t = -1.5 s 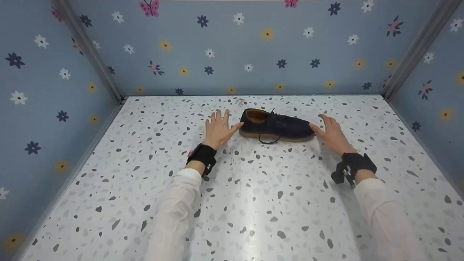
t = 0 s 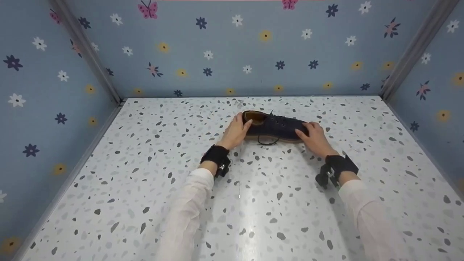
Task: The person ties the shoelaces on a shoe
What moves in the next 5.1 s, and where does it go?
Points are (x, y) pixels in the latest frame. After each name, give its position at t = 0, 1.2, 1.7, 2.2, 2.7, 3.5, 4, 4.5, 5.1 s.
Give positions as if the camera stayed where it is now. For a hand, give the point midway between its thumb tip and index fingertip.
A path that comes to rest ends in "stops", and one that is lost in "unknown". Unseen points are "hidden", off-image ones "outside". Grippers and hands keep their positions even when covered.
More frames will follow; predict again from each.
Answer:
navy suede shoe: (276, 128) (272, 134) (272, 137) (273, 140) (274, 142) (275, 144) (275, 144) (275, 147) (275, 152)
dark shoelace: (274, 125) (276, 130) (276, 132) (277, 133) (277, 131) (276, 131) (275, 132) (273, 133) (271, 137)
left hand: (240, 114) (241, 123) (243, 129) (246, 134) (251, 138) (256, 137) (258, 137) (259, 140) (260, 147)
right hand: (295, 124) (291, 123) (289, 122) (288, 121) (288, 121) (284, 122) (283, 123) (281, 124) (277, 128)

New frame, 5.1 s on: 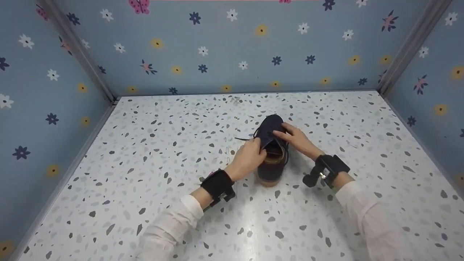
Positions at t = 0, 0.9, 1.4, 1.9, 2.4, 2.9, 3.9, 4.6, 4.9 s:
left hand: (257, 145) (258, 148) (250, 137) (247, 141) (232, 137) (221, 138) (234, 139) (255, 147) (255, 136)
right hand: (274, 125) (274, 127) (282, 127) (283, 137) (305, 132) (312, 133) (294, 133) (287, 133) (287, 133)

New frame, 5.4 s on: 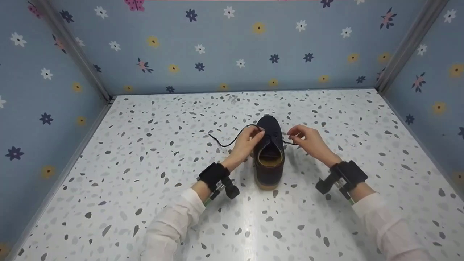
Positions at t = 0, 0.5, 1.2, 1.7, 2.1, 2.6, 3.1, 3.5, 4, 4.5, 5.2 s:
dark shoelace: (270, 137) (271, 137) (270, 137) (270, 136) (271, 135) (271, 133) (272, 128) (271, 124) stops
left hand: (257, 129) (256, 130) (255, 131) (255, 130) (255, 129) (256, 128) (260, 125) (264, 125) stops
right hand: (284, 132) (285, 132) (281, 144) (282, 132) (281, 127) (280, 123) (275, 119) (270, 115) (263, 112) (258, 111) (262, 113)

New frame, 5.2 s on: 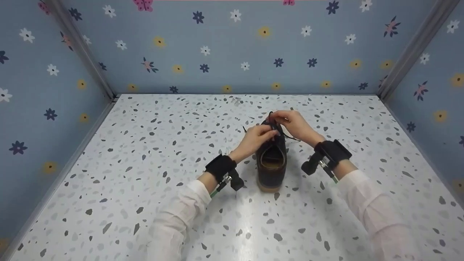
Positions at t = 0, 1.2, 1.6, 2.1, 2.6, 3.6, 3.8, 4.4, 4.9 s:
right hand: (266, 116) (266, 123) (270, 121) (277, 115) (286, 110) (296, 118) (298, 119) (301, 119) (301, 116)

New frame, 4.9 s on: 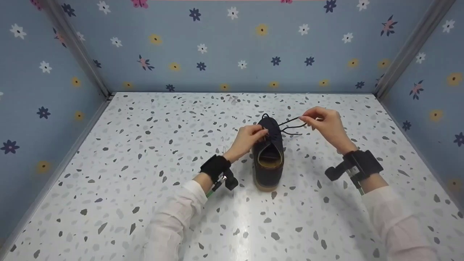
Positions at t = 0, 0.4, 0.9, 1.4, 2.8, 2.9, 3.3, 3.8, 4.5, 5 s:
dark shoelace: (280, 127) (280, 126) (280, 126) (280, 127) (278, 127) (278, 127) (276, 128) (275, 131) (272, 133) (270, 135)
right hand: (299, 115) (296, 113) (296, 113) (300, 116) (292, 113) (291, 114) (287, 120) (284, 128) unknown

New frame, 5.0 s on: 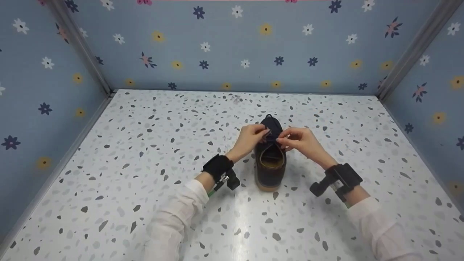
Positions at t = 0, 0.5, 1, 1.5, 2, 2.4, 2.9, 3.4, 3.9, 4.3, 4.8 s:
right hand: (276, 136) (282, 129) (278, 127) (273, 131) (271, 134) (270, 136) (269, 136) (269, 136) (271, 132) (268, 132) (272, 128)

